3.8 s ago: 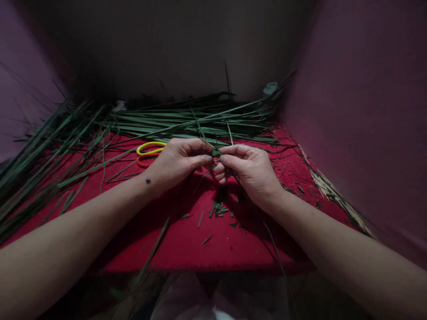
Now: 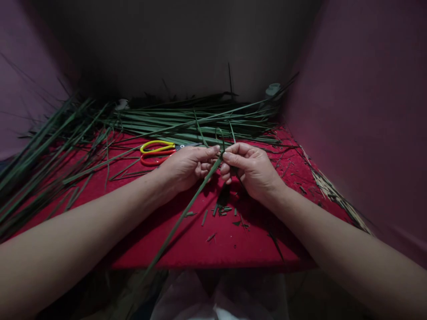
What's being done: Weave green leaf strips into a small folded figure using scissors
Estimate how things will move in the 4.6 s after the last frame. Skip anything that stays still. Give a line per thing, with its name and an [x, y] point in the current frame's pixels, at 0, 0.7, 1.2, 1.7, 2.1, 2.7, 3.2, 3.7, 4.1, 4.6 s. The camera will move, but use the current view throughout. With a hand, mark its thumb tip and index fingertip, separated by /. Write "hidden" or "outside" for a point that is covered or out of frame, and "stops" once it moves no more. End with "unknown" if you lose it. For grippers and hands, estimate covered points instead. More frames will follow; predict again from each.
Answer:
green woven leaf figure with trailing strips: [222, 155] [219, 159] [218, 160] [218, 160] [216, 163] [215, 163] [214, 160] [215, 159] [214, 161] [219, 157]
left hand: [223, 150]/[220, 161] [219, 145]/[214, 156] [224, 146]/[218, 147] [219, 149]/[217, 145] [215, 145]/[216, 151] [210, 150]/[217, 153] [212, 147]/[220, 148] [214, 149]/[221, 142] [214, 141]/[215, 138] [187, 129]/[190, 117]
right hand: [225, 154]/[227, 156] [219, 161]/[223, 159] [217, 162]/[221, 166] [217, 161]/[220, 164] [216, 162]/[220, 166] [214, 162]/[218, 167] [214, 161]/[219, 166] [214, 161]/[219, 166] [214, 161]/[218, 166] [220, 155]/[223, 159]

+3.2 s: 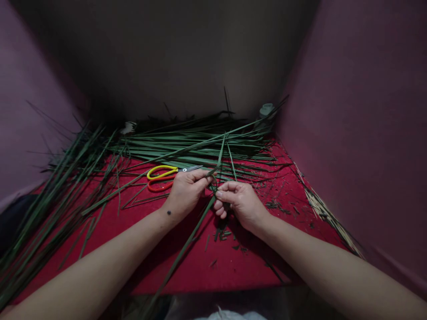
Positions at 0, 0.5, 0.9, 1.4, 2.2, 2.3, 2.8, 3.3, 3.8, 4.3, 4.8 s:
green woven leaf figure with trailing strips: [215, 190] [215, 189] [215, 191] [219, 187] [211, 202] [212, 202] [219, 190] [221, 191] [224, 188] [223, 187] [220, 187]
left hand: [213, 178]/[220, 177] [214, 180]/[220, 172] [214, 174]/[215, 169] [190, 163]/[192, 153] [207, 196]/[204, 206] [199, 187]/[194, 200] [146, 165]/[143, 176] [186, 178]/[193, 161] [188, 166]/[185, 184] [195, 184]/[200, 183] [214, 180]/[215, 174]
right hand: [215, 192]/[219, 195] [215, 192]/[219, 195] [215, 192]/[218, 194] [220, 187]/[223, 188] [212, 207]/[215, 208] [213, 206]/[215, 206] [222, 192]/[224, 194] [223, 193]/[225, 194] [226, 189]/[226, 189] [225, 187]/[227, 187] [222, 190]/[224, 189]

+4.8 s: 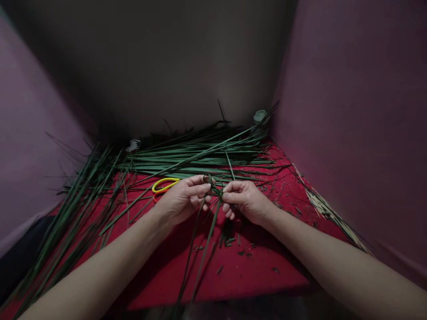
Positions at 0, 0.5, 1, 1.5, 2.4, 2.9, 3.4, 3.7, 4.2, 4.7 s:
green woven leaf figure with trailing strips: [220, 194] [217, 195] [217, 197] [218, 197] [222, 193] [226, 180] [222, 186] [221, 188] stops
left hand: [213, 188]/[214, 183] [213, 189]/[211, 187] [212, 192]/[211, 183] [214, 190]/[214, 184] [207, 201]/[229, 187] [202, 204]/[220, 185] [222, 188]/[224, 188] [220, 190]/[219, 192] [222, 197]/[220, 193] [223, 202]/[222, 193]
right hand: [221, 196]/[224, 196] [219, 198]/[222, 200] [218, 201]/[221, 203] [219, 201]/[222, 204] [222, 191]/[223, 193] [228, 184]/[229, 185] [223, 190]/[225, 192] stops

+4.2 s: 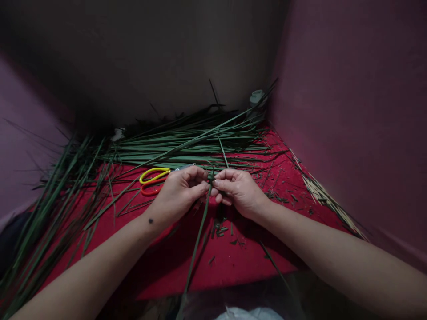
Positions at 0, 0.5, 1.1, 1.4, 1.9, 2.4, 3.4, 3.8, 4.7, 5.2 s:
left hand: [212, 187]/[210, 183] [213, 193]/[213, 183] [212, 183]/[214, 179] [213, 178]/[211, 186] [211, 181]/[207, 187] [208, 186]/[212, 194] [210, 190]/[211, 194] [210, 182]/[211, 183] [206, 182]/[208, 184] [212, 187]/[212, 190]

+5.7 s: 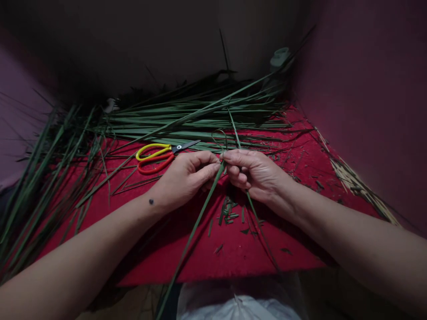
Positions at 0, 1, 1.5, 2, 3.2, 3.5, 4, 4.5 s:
left hand: [222, 167]/[222, 175] [219, 171]/[222, 165] unknown

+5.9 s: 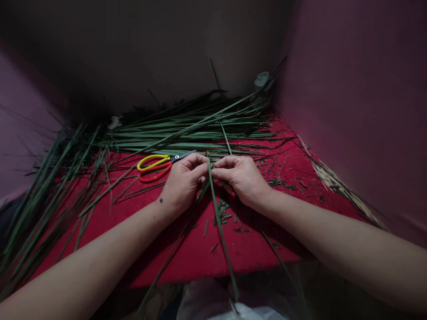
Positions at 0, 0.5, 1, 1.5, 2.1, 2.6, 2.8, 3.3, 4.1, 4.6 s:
green woven leaf figure with trailing strips: [209, 165] [212, 167] [212, 181] [214, 180] [219, 163] [217, 165] [217, 166] [214, 162] stops
left hand: [212, 167]/[210, 165] [206, 159]/[208, 161] [169, 136]/[168, 147] [189, 152]/[192, 151] [177, 143]/[178, 141] [215, 167]/[217, 168] [215, 169]/[217, 169] [213, 162]/[209, 171] [208, 168]/[204, 171] [208, 170]/[206, 173]
right hand: [210, 172]/[213, 172] [213, 176]/[214, 176] [214, 184]/[216, 182] [215, 182]/[217, 180] [218, 168]/[222, 165] [211, 168]/[222, 171] [210, 167]/[222, 172] [214, 169]/[220, 172] [215, 167]/[214, 165] [218, 167]/[212, 155]

